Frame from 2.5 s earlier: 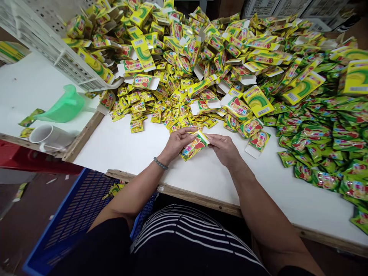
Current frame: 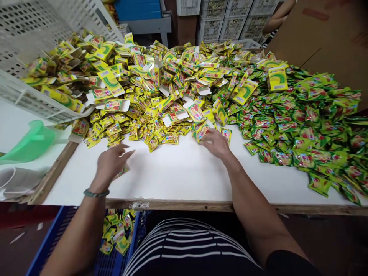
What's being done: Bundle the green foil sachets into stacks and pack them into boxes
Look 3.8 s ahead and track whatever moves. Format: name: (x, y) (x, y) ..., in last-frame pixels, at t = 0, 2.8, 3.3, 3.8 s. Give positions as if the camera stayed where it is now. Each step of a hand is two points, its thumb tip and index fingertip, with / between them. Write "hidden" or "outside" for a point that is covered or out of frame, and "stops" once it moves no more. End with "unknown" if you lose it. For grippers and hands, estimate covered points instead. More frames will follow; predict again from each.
yellow-green printed box: (121, 170) (110, 176) stops
yellow-green printed box: (202, 132) (166, 158) (164, 155) (146, 148)
green foil sachet: hidden (193, 149) (176, 144) hidden
left hand: (136, 152)/(134, 152) (174, 153)/(170, 149) (171, 149)/(168, 145) (152, 138)/(147, 138)
right hand: (201, 143)/(202, 140) (187, 151)/(192, 149) (171, 144)/(179, 145) (164, 147)/(162, 136)

